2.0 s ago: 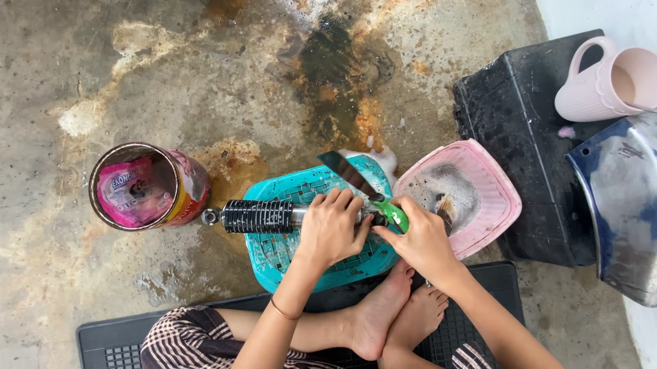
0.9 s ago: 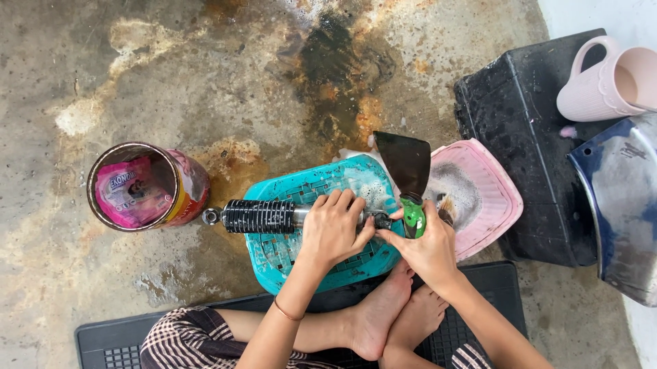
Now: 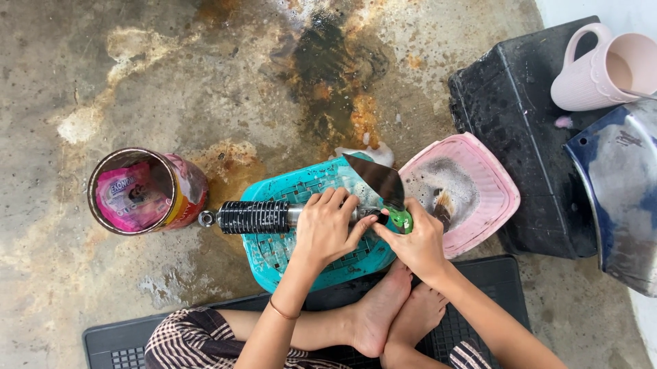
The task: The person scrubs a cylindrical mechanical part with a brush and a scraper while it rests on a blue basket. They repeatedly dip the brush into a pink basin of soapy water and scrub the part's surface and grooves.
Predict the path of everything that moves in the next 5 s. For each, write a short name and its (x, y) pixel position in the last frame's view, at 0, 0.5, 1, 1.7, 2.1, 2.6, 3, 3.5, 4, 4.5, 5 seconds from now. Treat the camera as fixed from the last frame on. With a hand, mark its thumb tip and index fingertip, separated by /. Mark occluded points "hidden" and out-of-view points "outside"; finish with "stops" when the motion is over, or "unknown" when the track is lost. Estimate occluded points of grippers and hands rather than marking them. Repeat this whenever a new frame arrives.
scraper with green handle: (393, 205) (404, 185) (406, 184) (419, 171) (433, 187) (394, 205) (372, 200) (360, 210) (378, 198) (431, 192) (469, 187)
small black rubber bushing: hidden hidden hidden hidden hidden (378, 219) hidden hidden hidden (382, 189) (408, 186)
left hand: (373, 218)/(354, 209) (371, 220)/(360, 207) (368, 221)/(365, 206) (370, 217)/(374, 211) (374, 241)/(376, 216) (364, 228)/(353, 205) (365, 227)/(352, 206) (365, 227)/(352, 209) (356, 225)/(371, 211) (366, 228)/(355, 209) (368, 226)/(355, 207)
right hand: (372, 220)/(390, 213) (372, 224)/(389, 208) (375, 220)/(388, 209) (376, 217)/(392, 205) (380, 225)/(400, 211) (377, 227)/(391, 211) (377, 226)/(380, 205) (377, 225)/(383, 211) (375, 221)/(391, 198) (432, 210)/(438, 204) (463, 219)/(472, 195)

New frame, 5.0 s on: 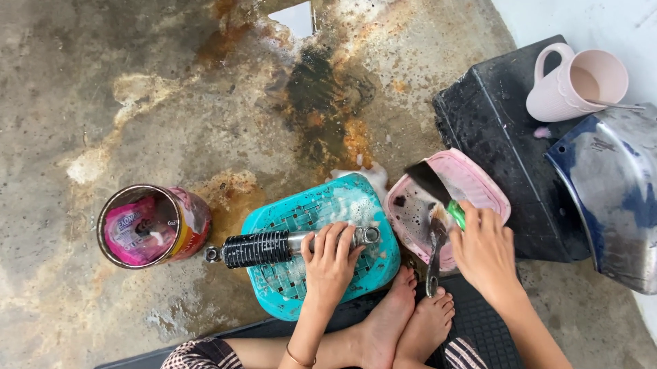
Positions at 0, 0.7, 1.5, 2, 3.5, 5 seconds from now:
scraper with green handle: (447, 201) (445, 219) stops
small black rubber bushing: (399, 202) (401, 204) (403, 207) (379, 226) (364, 237) (369, 237)
right hand: (456, 230)/(462, 206) (409, 210)/(404, 207) (414, 207)/(396, 201) (380, 236)/(375, 216) (364, 246)/(369, 230) (368, 238)/(366, 227)

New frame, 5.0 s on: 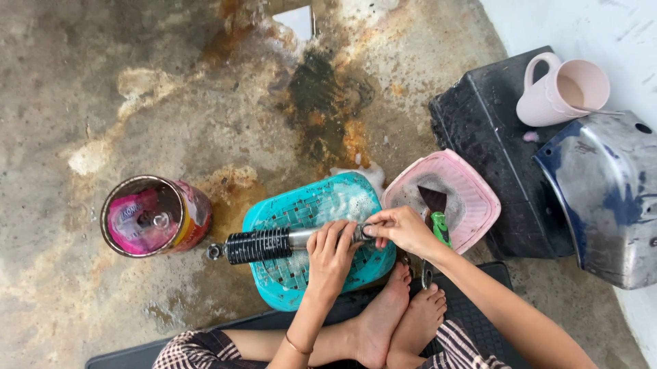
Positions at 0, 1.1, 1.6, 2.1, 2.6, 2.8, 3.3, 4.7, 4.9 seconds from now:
shock absorber with black spring: (293, 241) (295, 242) (296, 242) (298, 236) (298, 207) (299, 207) (298, 208) (324, 228) (324, 228)
scraper with green handle: (437, 213) (437, 213) (437, 213) (437, 213) (437, 213) (437, 213) (437, 213) (457, 202) (409, 179)
small black rubber bushing: (368, 230) (370, 230) (372, 227) (373, 224) (375, 214) hidden hidden (456, 253) (456, 253)
left hand: (361, 239)/(354, 221) (362, 239)/(349, 227) (364, 240)/(349, 227) (329, 242)/(330, 219) (337, 198)/(321, 197) (339, 198)/(319, 200) (340, 197)/(319, 200) (313, 239)/(284, 205) (312, 225)/(277, 192)
right hand: (367, 232)/(364, 221) (365, 223)/(368, 226) (362, 232)/(367, 227) (379, 227)/(374, 212) (384, 207)/(374, 195) (371, 210)/(369, 201) (374, 208)/(371, 202) (471, 215)/(466, 202) (426, 201)/(416, 175)

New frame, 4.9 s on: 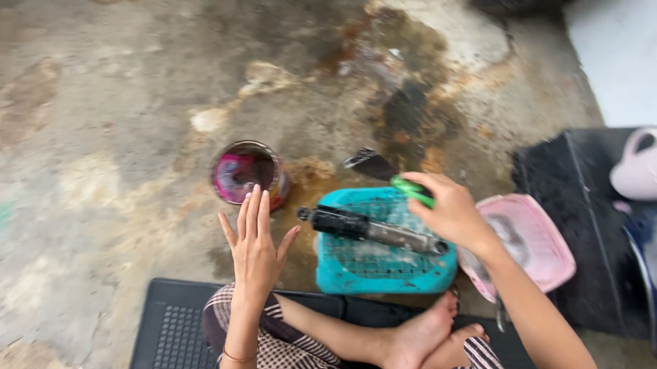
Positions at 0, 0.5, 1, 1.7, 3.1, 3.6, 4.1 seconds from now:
shock absorber with black spring: (372, 231) (372, 231) (372, 231) (284, 251) (341, 233) stops
scraper with green handle: (394, 179) (267, 203) (158, 223) stops
paintbrush with gray handle: (498, 302) (498, 302) (464, 282) (430, 262) (472, 206) (474, 209) (439, 224)
small black rubber bushing: (440, 247) (440, 247) (440, 247) (362, 242) hidden hidden hidden
left hand: (300, 227)/(266, 194) (307, 239)/(276, 208) (304, 250)/(266, 219) (294, 260)/(270, 230) (350, 245)/(343, 220) (348, 244)/(344, 216) (353, 238)/(340, 214)
right hand: (412, 202)/(402, 177) (354, 188)/(350, 187) (392, 208)/(391, 187) (456, 256)/(428, 240) (462, 208)/(467, 206) (456, 208)/(465, 203) (425, 228)/(435, 225)

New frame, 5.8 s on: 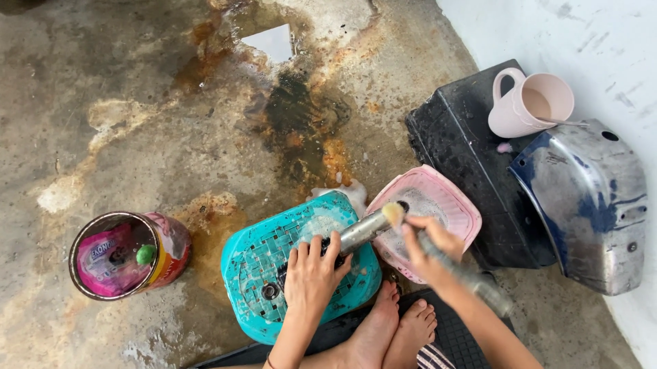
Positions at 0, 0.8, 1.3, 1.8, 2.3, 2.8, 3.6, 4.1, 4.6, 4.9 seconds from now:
shock absorber with black spring: (337, 246) (337, 255) (337, 259) (334, 254) (334, 258) (337, 259) (341, 256) (346, 259) (338, 258) (340, 248)
paintbrush with gray handle: (436, 252) (381, 302) (415, 242) (390, 285) (409, 249) (420, 230) (386, 274) (402, 228) (415, 227) (398, 216)
left hand: (349, 254)/(332, 235) (335, 278)/(318, 243) (332, 282)/(322, 249) (332, 284)/(319, 253) (333, 283)/(320, 252) (336, 280)/(322, 251) (339, 279)/(326, 247) (339, 272)/(326, 246) (330, 268)/(315, 237) (324, 278)/(316, 230)
right hand: (405, 226)/(405, 226) (368, 270)/(363, 267) (382, 222)/(379, 222) (361, 253)/(362, 251) (384, 218)/(382, 215) (396, 200)/(393, 205) (371, 244)/(369, 254) (390, 216)/(389, 214) (398, 235)/(392, 226) (386, 235)/(379, 226)

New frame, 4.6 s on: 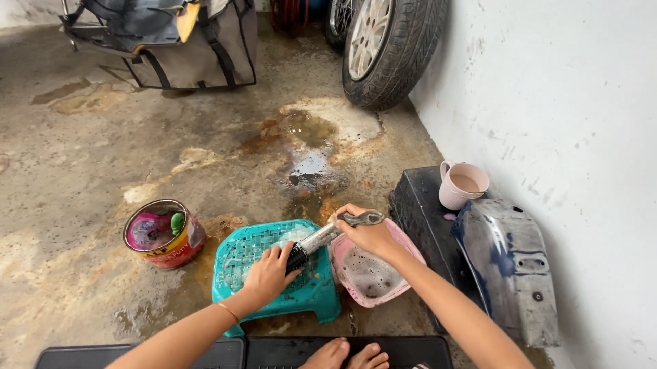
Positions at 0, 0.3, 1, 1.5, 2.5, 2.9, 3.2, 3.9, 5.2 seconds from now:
shock absorber with black spring: (302, 251) (308, 253) (305, 252) (305, 252) (302, 232) (301, 224) (310, 226) (298, 264) (285, 260)
paintbrush with gray handle: (351, 219) (339, 210) (341, 203) (339, 215) (311, 252) (331, 255) (326, 253) (318, 268) (317, 254)
small black rubber bushing: hidden hidden hidden hidden hidden (308, 218) (318, 218) (329, 223) (322, 219)
left hand: (299, 271)/(292, 242) (294, 285)/(295, 245) (316, 224)/(311, 182) (311, 217)/(318, 178) (276, 225)/(282, 219) (284, 244)/(290, 247) (295, 263)/(299, 260) (301, 278)/(313, 263) (297, 278)/(271, 262)
right hand: (337, 221)/(337, 219) (329, 219)/(328, 218) (336, 208)/(333, 199) (324, 227)/(324, 220) (282, 254)/(282, 251) (302, 244)/(302, 240) (301, 238)/(301, 235) (297, 248)/(297, 245) (296, 240)/(296, 241)

